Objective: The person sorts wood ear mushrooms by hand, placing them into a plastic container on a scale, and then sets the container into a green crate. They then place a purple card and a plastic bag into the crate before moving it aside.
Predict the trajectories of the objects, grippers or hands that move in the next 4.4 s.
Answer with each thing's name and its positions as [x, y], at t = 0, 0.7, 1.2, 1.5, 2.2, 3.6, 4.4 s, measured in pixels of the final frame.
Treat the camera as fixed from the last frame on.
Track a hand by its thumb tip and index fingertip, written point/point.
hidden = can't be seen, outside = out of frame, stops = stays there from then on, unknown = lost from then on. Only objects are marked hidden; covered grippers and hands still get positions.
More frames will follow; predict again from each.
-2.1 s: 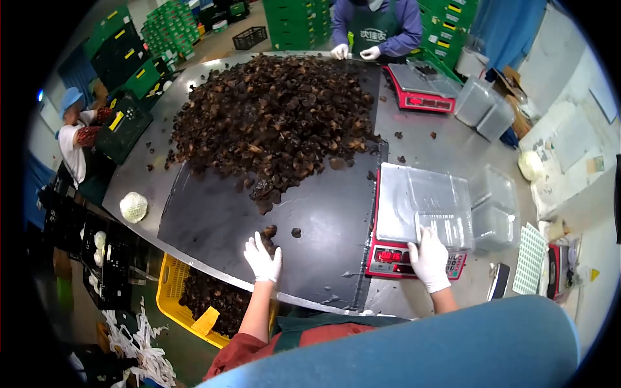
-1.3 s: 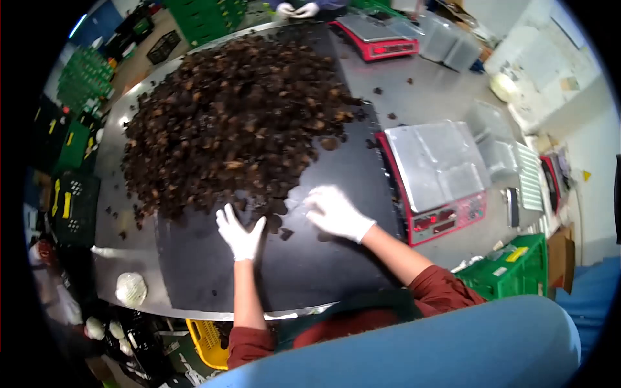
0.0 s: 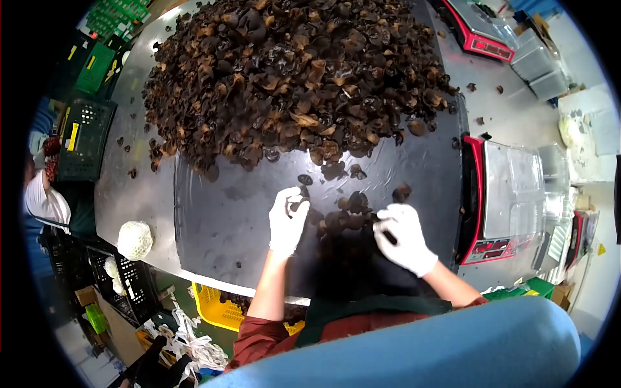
left hand: [307, 204]/[299, 189] [234, 263]/[230, 258] [270, 241]/[255, 226] [336, 245]/[335, 234] [258, 218]/[256, 214] [307, 263]/[305, 260] [267, 280]/[262, 276]
right hand: [378, 233]/[377, 225] [284, 273]/[274, 266] [340, 203]/[336, 182] [379, 223]/[380, 203] [293, 275]/[282, 249] [357, 274]/[356, 266] [411, 281]/[420, 269]

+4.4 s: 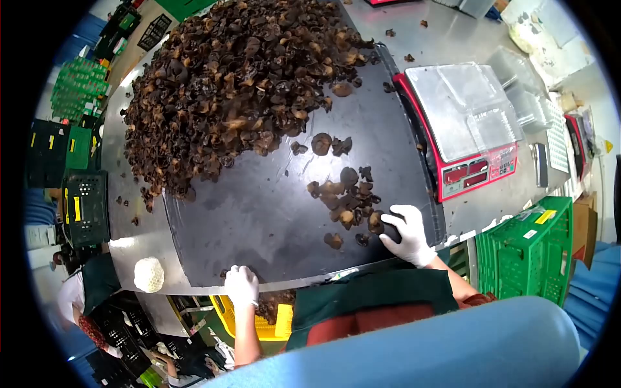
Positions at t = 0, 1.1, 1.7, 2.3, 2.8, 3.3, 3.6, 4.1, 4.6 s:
handful of wood ear mushrooms: [350, 202] [350, 202] [342, 200] [335, 202] [345, 177] [507, 112] [493, 134] stops
left hand: [255, 271]/[251, 269] [353, 235]/[320, 200] [339, 220]/[331, 188] [340, 202]/[310, 173] [285, 199]/[275, 186] [342, 184]/[327, 158] [338, 176]/[337, 166] [331, 182]/[324, 182] [338, 180]/[335, 176]
right hand: [385, 233]/[386, 217] [362, 238]/[359, 193] [360, 212]/[344, 185] [342, 220]/[326, 179] [346, 178]/[343, 167] [501, 105]/[501, 96] [482, 120]/[499, 102] [370, 159]/[362, 150] [372, 197]/[370, 188]

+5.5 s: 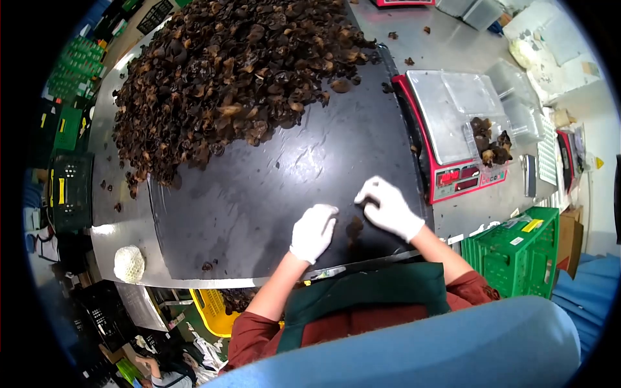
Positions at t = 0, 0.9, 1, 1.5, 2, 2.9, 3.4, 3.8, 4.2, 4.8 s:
handful of wood ear mushrooms: [371, 203] [364, 211] [374, 216] [506, 142] hidden hidden hidden hidden hidden hidden
left hand: [332, 221]/[334, 213] [368, 224]/[340, 191] [361, 214]/[329, 179] [281, 163]/[276, 150] [291, 167]/[284, 151] [255, 199]/[240, 183] [206, 265]/[190, 258] [280, 208]/[264, 188] [278, 188]/[252, 172] [191, 272]/[174, 279]
right hand: [369, 205]/[362, 201] [346, 204]/[341, 189] [362, 196]/[357, 183] [497, 132]/[508, 122] [330, 213]/[327, 209] [404, 206]/[398, 196] [296, 252]/[290, 230] [452, 179]/[446, 175] [497, 163]/[498, 158] [291, 255]/[280, 240]

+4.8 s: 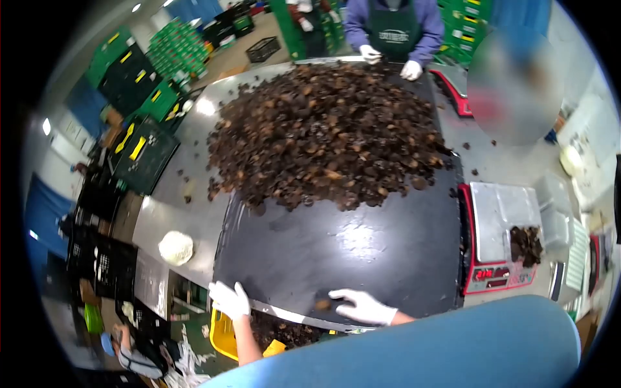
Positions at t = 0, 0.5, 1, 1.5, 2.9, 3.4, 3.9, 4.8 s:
large heap of wood ear mushrooms: [325, 136] [325, 136] [322, 143] [324, 144] [338, 171] stops
left hand: [237, 285]/[216, 282] [265, 197]/[249, 193] [278, 161]/[271, 152] [334, 186]/[332, 178] [345, 308]/[348, 291] [353, 314]/[352, 299] [351, 316]/[343, 297] [324, 296]/[310, 277]
right hand: [344, 302]/[339, 288] [387, 240]/[383, 232] [413, 138]/[407, 135] [385, 170]/[386, 162] [383, 276]/[380, 273] [341, 247]/[341, 245] [297, 292]/[293, 283] [377, 282]/[378, 254]

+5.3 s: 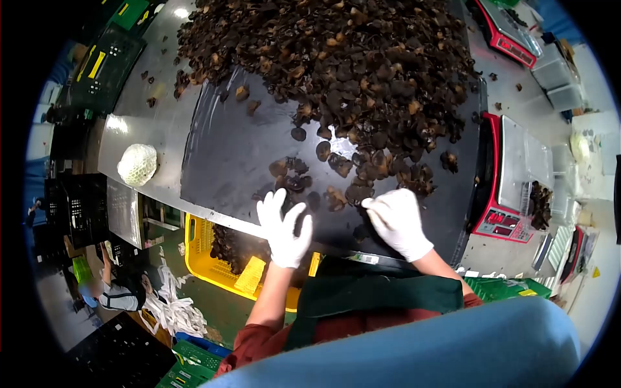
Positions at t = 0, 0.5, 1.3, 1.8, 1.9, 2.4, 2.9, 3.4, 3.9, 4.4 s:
handful of wood ear mushrooms: hidden hidden hidden hidden hidden [351, 202] [351, 202] [355, 201] [372, 219] [375, 228]
left hand: [306, 217]/[301, 205] [270, 225]/[259, 215] [217, 245]/[204, 238] [264, 199]/[244, 182] [277, 192]/[259, 174] [359, 237]/[362, 222] [266, 220]/[261, 209] [336, 207]/[331, 180] [338, 244]/[329, 206] [385, 229]/[370, 194]
right hand: [374, 212]/[371, 201] [370, 175]/[377, 169] [274, 216]/[273, 205] [304, 270]/[303, 266] [339, 245]/[336, 242] [434, 203]/[435, 202] [356, 249]/[346, 245] [382, 192]/[387, 163] [416, 253]/[432, 216] [368, 241]/[367, 212]

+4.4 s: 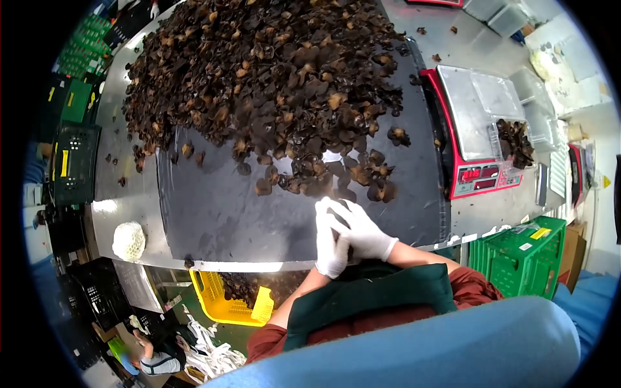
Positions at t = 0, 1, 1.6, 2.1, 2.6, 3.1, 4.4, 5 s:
handful of wood ear mushrooms: [342, 231] [511, 140] stops
left hand: [345, 230]/[323, 201] [306, 206]/[291, 187] [311, 189]/[296, 168] [370, 232]/[373, 205] [367, 205]/[364, 172] [498, 115]/[510, 98] [382, 186]/[385, 171] [407, 236]/[413, 226]
right hand: [339, 245]/[325, 220] [521, 155]/[527, 119] [531, 165]/[535, 142] [365, 226]/[365, 198] [462, 239]/[468, 233] [471, 250]/[476, 248] [546, 152]/[545, 151] [544, 150]/[545, 148]

